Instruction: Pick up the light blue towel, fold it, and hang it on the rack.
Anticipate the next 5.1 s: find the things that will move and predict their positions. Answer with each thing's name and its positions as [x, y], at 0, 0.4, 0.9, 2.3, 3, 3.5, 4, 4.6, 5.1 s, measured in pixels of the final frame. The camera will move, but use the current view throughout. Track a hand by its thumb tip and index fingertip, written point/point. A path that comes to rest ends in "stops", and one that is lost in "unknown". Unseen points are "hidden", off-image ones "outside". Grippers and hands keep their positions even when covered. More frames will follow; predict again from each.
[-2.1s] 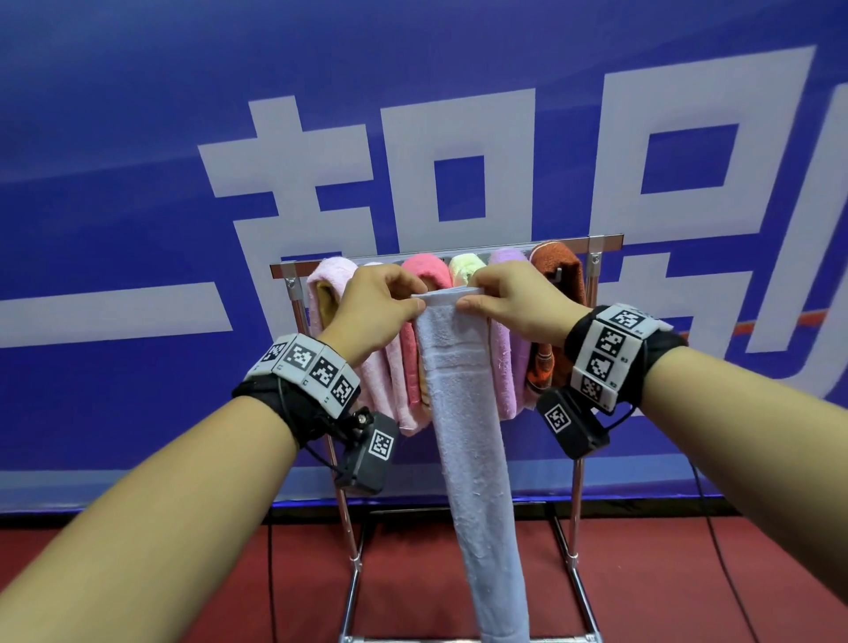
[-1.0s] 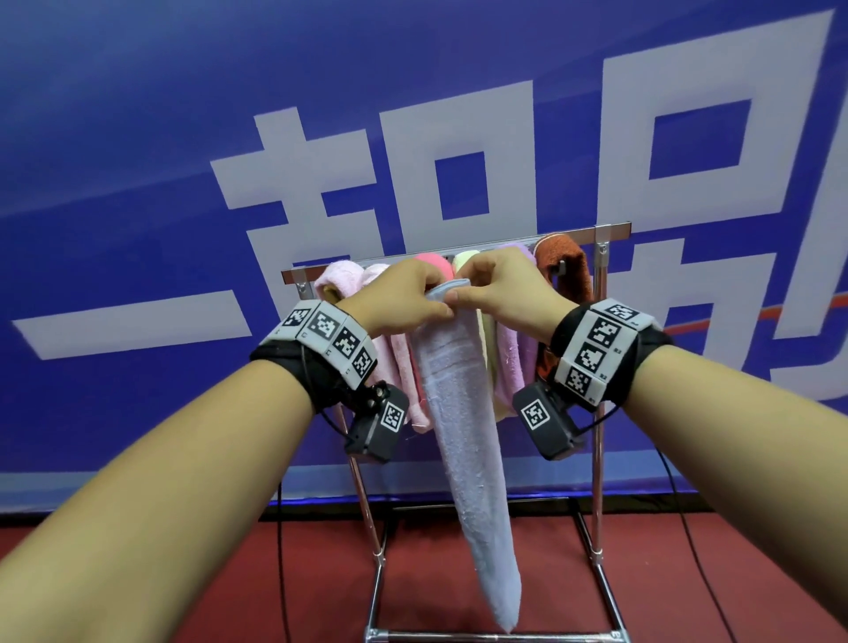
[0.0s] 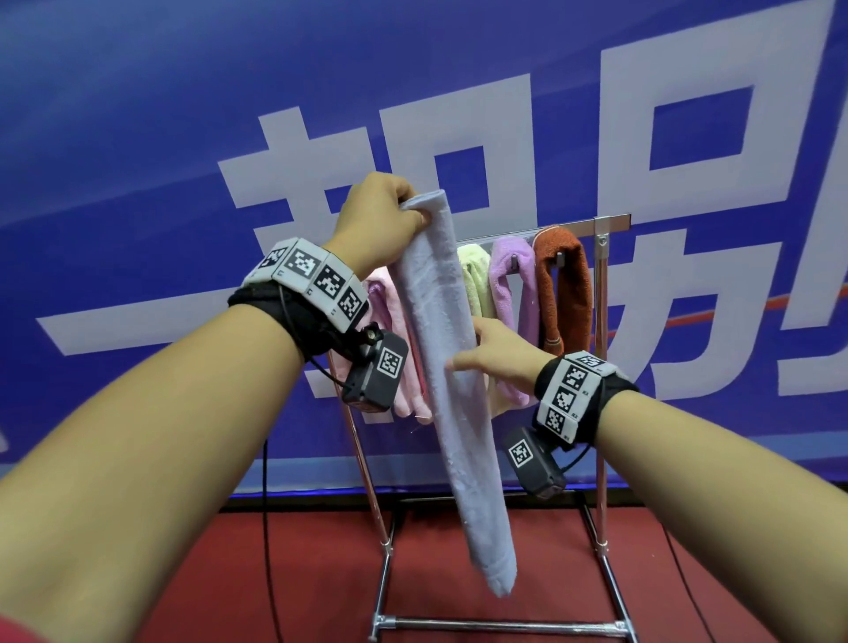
light blue towel: [458, 391] [441, 375] [414, 376] [532, 366] [507, 306] [511, 301] [489, 299] [500, 304] [500, 304]
left hand: [421, 212]/[420, 217] [408, 196]/[406, 210] [355, 184]/[356, 194] [501, 302]/[518, 286] [453, 243]/[469, 232] [447, 245]/[455, 236] [460, 250]/[469, 233] [449, 255]/[457, 245] [455, 253]/[455, 251]
right hand: [450, 366]/[443, 343] [453, 388]/[442, 370] [426, 414]/[426, 405] [525, 280]/[528, 282] [529, 265]/[493, 234] [503, 238]/[506, 245] [484, 244]/[475, 250] [491, 251]/[490, 254] [492, 253]/[490, 256]

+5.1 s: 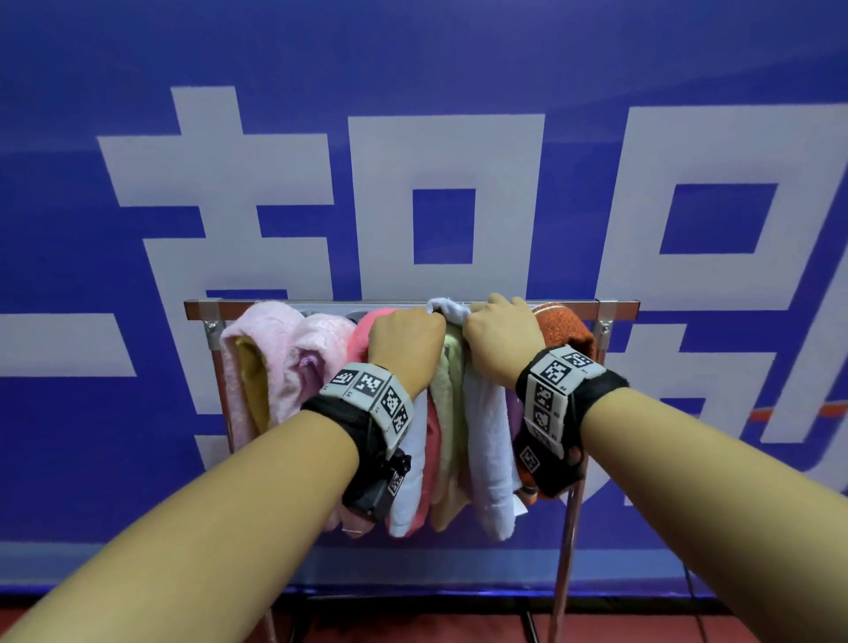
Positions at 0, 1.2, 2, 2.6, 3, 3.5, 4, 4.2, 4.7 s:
light blue towel: [484, 404] [475, 400] [480, 416] [479, 410] [463, 412] [464, 417] [472, 414] [478, 418] [480, 415]
left hand: [429, 325]/[429, 321] [422, 313]/[425, 305] [443, 346]/[452, 320] [459, 365]/[467, 351] [455, 377]/[457, 338] [452, 375]/[465, 366] [463, 382]/[459, 360] [468, 378]/[467, 360] [472, 367]/[468, 347]
right hand: [480, 332]/[474, 334] [471, 324]/[477, 297] [483, 351]/[481, 343] [510, 398]/[494, 389] [493, 422]/[472, 404] [480, 409]/[463, 382] [505, 395]/[500, 393] [525, 382]/[521, 387] [538, 377]/[535, 384]

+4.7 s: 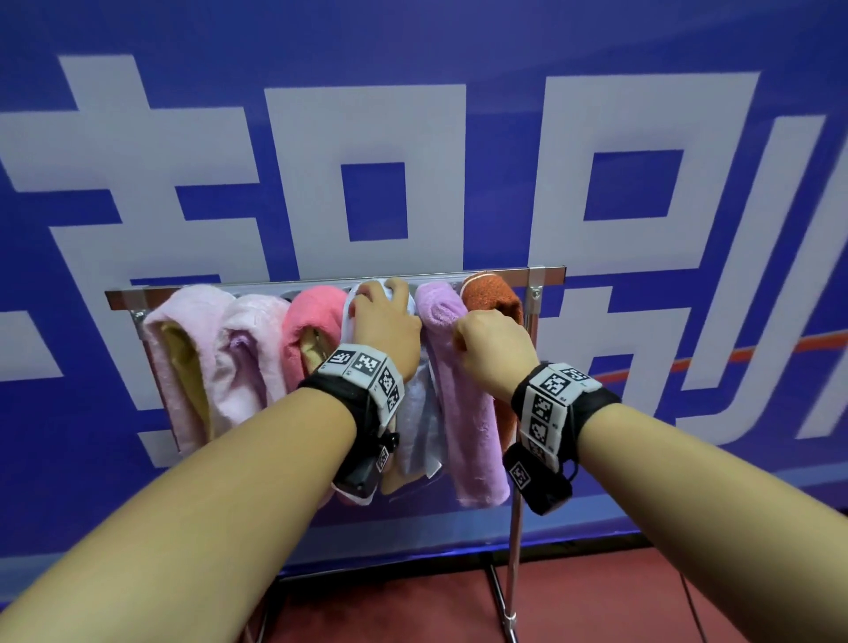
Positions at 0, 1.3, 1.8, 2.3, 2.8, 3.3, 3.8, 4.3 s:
light blue towel: [419, 384] [366, 393] [381, 395] [409, 317] [416, 377] [415, 376] [413, 367] [365, 390]
left hand: [408, 339]/[405, 320] [340, 348]/[361, 292] [369, 347]/[374, 288] [360, 316]/[370, 289] [364, 307]/[374, 303] [363, 301]/[379, 296] [362, 326]/[363, 305] [345, 342]/[354, 311]
right hand: [469, 343]/[466, 350] [405, 364]/[414, 367] [417, 354]/[422, 359] [390, 370]/[414, 383] [405, 322]/[392, 291] [416, 312]/[401, 301] [417, 326]/[408, 317] [413, 341]/[402, 332]

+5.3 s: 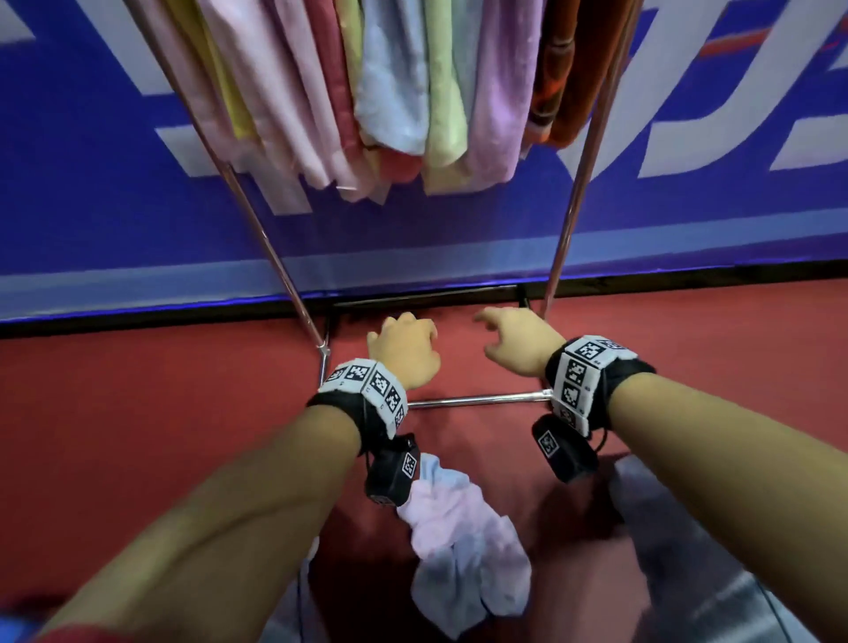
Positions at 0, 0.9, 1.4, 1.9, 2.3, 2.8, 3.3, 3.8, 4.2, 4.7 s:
light blue towel with striped hem: [453, 577] [453, 561] [451, 570] [439, 525] [456, 521] [509, 525] [485, 538] [514, 557] [536, 547] [532, 615]
left hand: [432, 351]/[437, 336] [422, 482]/[421, 487] [422, 491]/[429, 491] [429, 454]/[437, 446] [445, 398]/[441, 405] [441, 286]/[445, 295] [306, 224]/[333, 225] [341, 248]/[331, 262] [371, 291]/[377, 310] [418, 283]/[419, 312]
right hand: [489, 347]/[477, 317] [455, 480]/[450, 472] [443, 485]/[441, 492] [438, 447]/[422, 444] [450, 404]/[435, 391] [501, 363]/[495, 353] [572, 274]/[555, 275] [600, 233]/[585, 233] [572, 267]/[577, 262] [530, 278]/[499, 269]

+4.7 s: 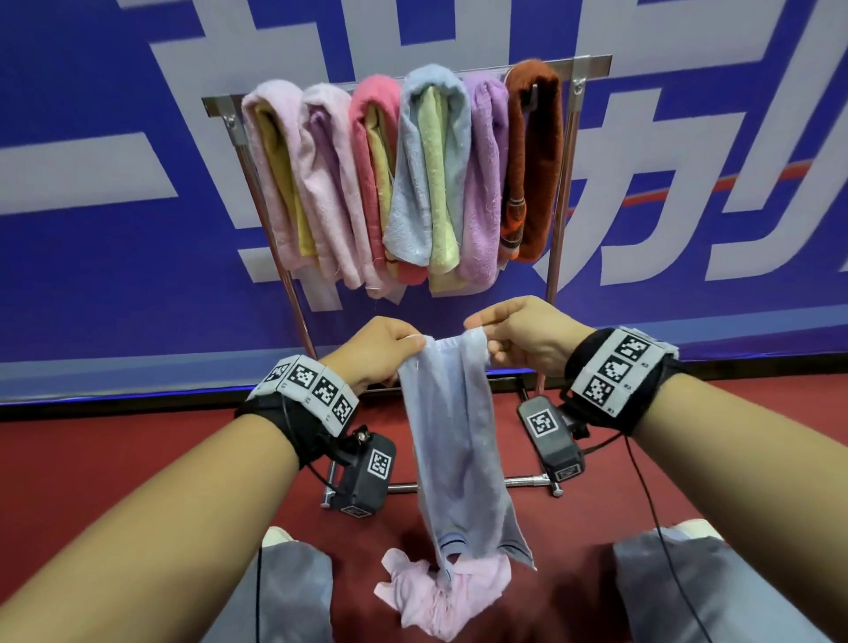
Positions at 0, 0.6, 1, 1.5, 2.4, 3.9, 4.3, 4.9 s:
light blue towel with striped hem: [458, 444] [436, 453] [455, 461] [467, 460] [423, 426] [430, 382] [433, 314] [434, 251]
left hand: [419, 340]/[420, 359] [423, 320]/[443, 321] [433, 315]/[440, 311] [442, 359]/[449, 320] [378, 313]/[394, 302] [351, 227]/[367, 214] [336, 120]/[343, 106] [342, 55]/[338, 46]
right hand: [492, 338]/[472, 332] [441, 342]/[440, 332] [437, 325]/[443, 323] [445, 338]/[445, 339] [474, 338]/[488, 349] [495, 236]/[504, 250] [500, 80]/[517, 106] [479, 4]/[489, 18]

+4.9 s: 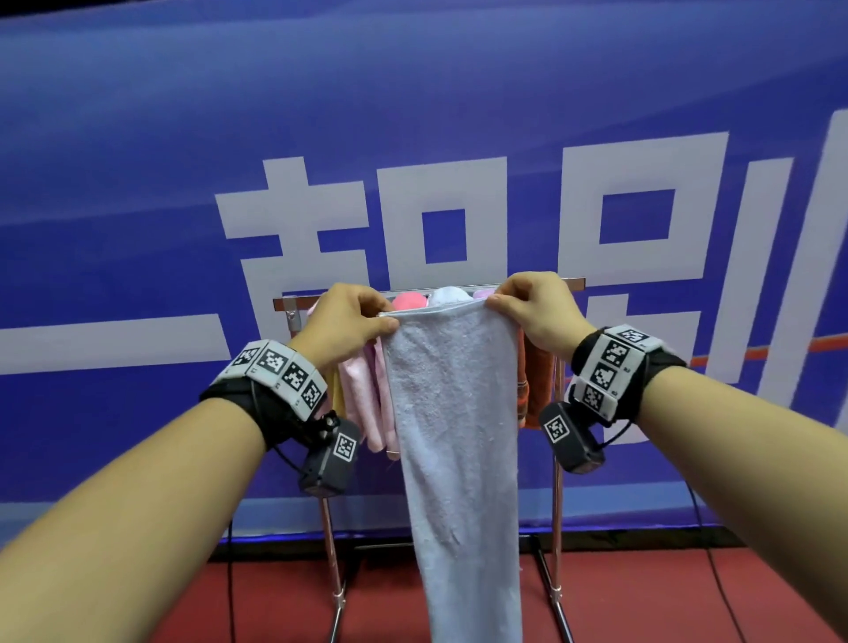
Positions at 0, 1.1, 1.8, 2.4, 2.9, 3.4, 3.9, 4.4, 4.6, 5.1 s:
light blue towel with striped hem: [458, 464] [441, 412] [450, 457] [436, 453] [437, 458] [442, 463] [458, 459] [460, 464] [455, 465] [446, 467]
left hand: [396, 324]/[394, 320] [393, 312]/[395, 315] [399, 333]/[429, 334] [405, 334]/[431, 326] [410, 332]/[435, 325] [431, 336]/[426, 331] [420, 339]/[428, 332] [435, 348]/[430, 333] [432, 344]/[428, 335] [423, 342]/[431, 336]
right hand: [488, 296]/[495, 305] [475, 309]/[482, 309] [482, 319]/[461, 332] [464, 336]/[454, 338] [443, 336]/[440, 338] [431, 331]/[441, 330] [435, 331]/[446, 331] [438, 332]/[445, 332] [432, 332]/[444, 334] [448, 345]/[452, 340]

